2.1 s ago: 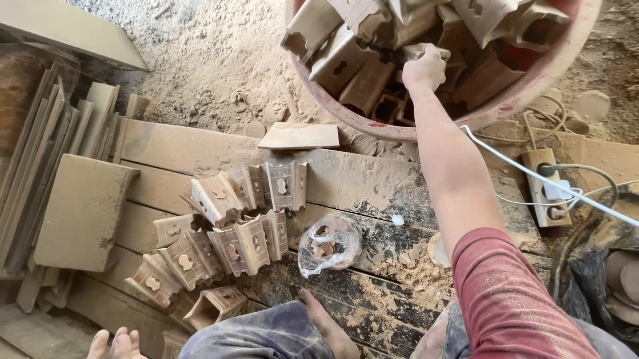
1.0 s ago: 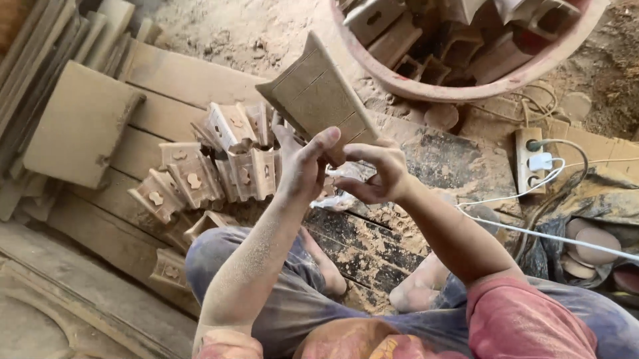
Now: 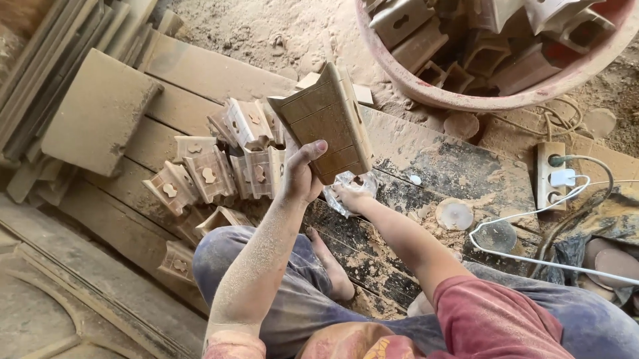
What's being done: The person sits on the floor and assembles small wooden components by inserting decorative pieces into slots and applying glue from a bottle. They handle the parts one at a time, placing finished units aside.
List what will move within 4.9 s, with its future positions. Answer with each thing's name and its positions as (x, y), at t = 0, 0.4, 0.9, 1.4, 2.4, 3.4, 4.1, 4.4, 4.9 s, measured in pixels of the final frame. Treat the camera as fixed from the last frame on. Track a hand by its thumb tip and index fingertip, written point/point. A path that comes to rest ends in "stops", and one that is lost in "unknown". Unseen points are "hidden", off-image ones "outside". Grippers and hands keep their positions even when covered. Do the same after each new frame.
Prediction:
hollow tapered wooden block: (321, 122) (307, 130) (331, 136) (352, 148) (351, 145) (356, 142) (354, 137) (353, 139) (354, 158)
small wooden decorative inlay: hidden (350, 184) (401, 148) (379, 159) (369, 164) (369, 170) (371, 166) stops
left hand: (326, 145)/(305, 114) (306, 148)/(281, 122) (333, 154)/(296, 110) (357, 161)/(316, 120) (365, 168)/(309, 118) (367, 182)/(321, 127) (370, 183)/(319, 130) (369, 171)/(321, 128) (355, 163)/(338, 135)
right hand: (343, 203)/(342, 194) (357, 196)/(348, 190) (402, 155)/(408, 137) (376, 176)/(391, 158) (374, 170)/(375, 169) (363, 180)/(367, 161) (362, 173)/(372, 155) (368, 174)/(368, 162) (381, 162)/(381, 162)

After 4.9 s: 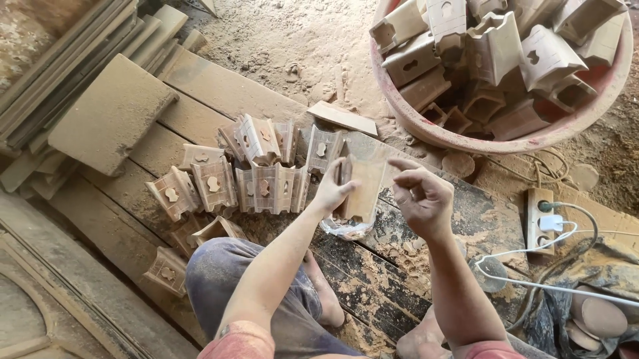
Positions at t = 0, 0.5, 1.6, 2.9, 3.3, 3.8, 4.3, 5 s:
hollow tapered wooden block: (361, 182) (347, 211) (344, 217) (344, 217) (344, 217) (338, 201) (342, 207) (352, 198)
small wooden decorative inlay: hidden hidden hidden (393, 178) (388, 199) hidden hidden (382, 235)
left hand: (363, 186)/(348, 159) (348, 203)/(331, 186) (393, 188)/(392, 169) (378, 174)/(374, 154) (351, 184)/(331, 166) (351, 218)/(313, 185) (347, 210)/(319, 192) (352, 198)/(328, 170)
right hand: (394, 184)/(395, 184) (378, 187)/(387, 171) (368, 196)/(380, 184) (390, 179)/(403, 167) (389, 199)/(397, 192) (378, 217)/(381, 214) (389, 219)/(389, 214) (381, 195)/(378, 183)

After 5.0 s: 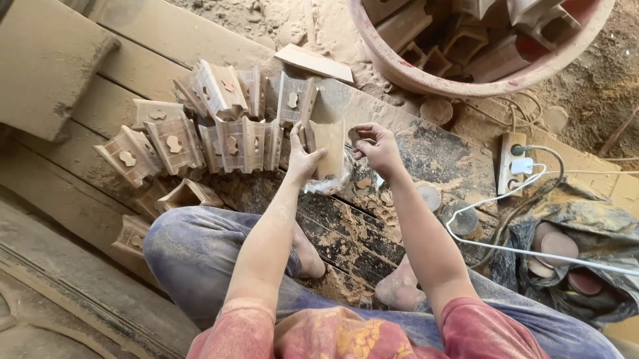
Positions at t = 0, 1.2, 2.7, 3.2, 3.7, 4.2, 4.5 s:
hollow tapered wooden block: (326, 148) (324, 115) (328, 127) (330, 130) stops
small wooden decorative inlay: (353, 137) (331, 126) (333, 136) stops
left hand: (327, 148)/(300, 119) (323, 123)/(287, 94) (333, 143)/(296, 80) (336, 148)/(302, 81) (338, 140)/(302, 79) (338, 139)/(305, 87) (340, 139)/(305, 87)
right hand: (358, 143)/(354, 130) (335, 136)/(346, 125) (337, 149)/(341, 124) stops

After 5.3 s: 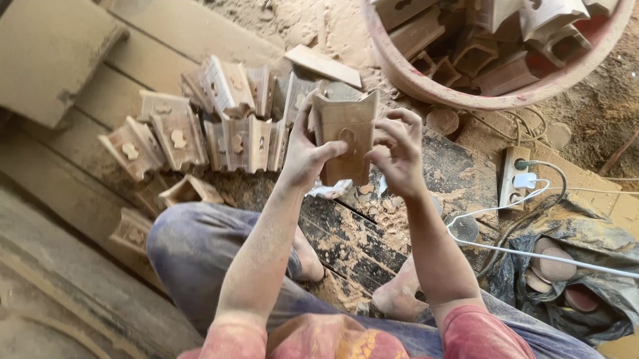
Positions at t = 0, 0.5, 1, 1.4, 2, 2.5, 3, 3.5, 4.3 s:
white glue bottle: (383, 185) (382, 184) (387, 187) (395, 160) (412, 117) (398, 123) (395, 125) stops
left hand: (351, 143)/(318, 86) (352, 145)/(324, 94) (357, 145)/(328, 95) (349, 144)/(321, 98) (353, 146)/(325, 115) (354, 141)/(324, 113) (354, 141)/(324, 114) (355, 142)/(326, 114) (356, 145)/(328, 117)
right hand: (364, 148)/(373, 120) (370, 174)/(385, 166) (384, 179)/(391, 176) (396, 148)/(394, 151) (424, 119)/(427, 104) (406, 122)/(418, 110) (395, 122)/(414, 112) (397, 125)/(419, 115) (392, 128)/(418, 118)

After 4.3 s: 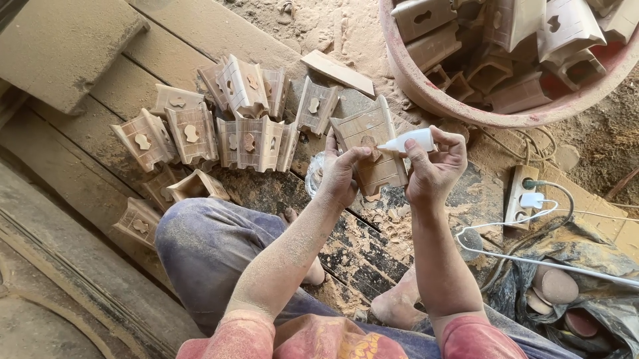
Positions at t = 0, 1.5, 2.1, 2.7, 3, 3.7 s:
hollow tapered wooden block: (368, 147) (370, 145) (370, 145) (373, 144) (373, 130) (367, 136)
small wooden decorative inlay: (369, 149) (372, 148) (372, 148) (374, 146) (378, 131) (379, 131)
white glue bottle: (411, 142) (418, 145) (413, 145) (427, 143) (439, 133) (407, 139)
left hand: (370, 153)/(343, 124) (371, 152)/(345, 123) (371, 152)/(345, 121) (366, 153)/(348, 132) (356, 143)/(336, 110) (366, 143)/(333, 116)
right hand: (409, 139)/(434, 131) (410, 142)/(438, 137) (404, 140)/(433, 137) (434, 138)/(455, 136) (447, 129)/(465, 126) (404, 137)/(427, 136)

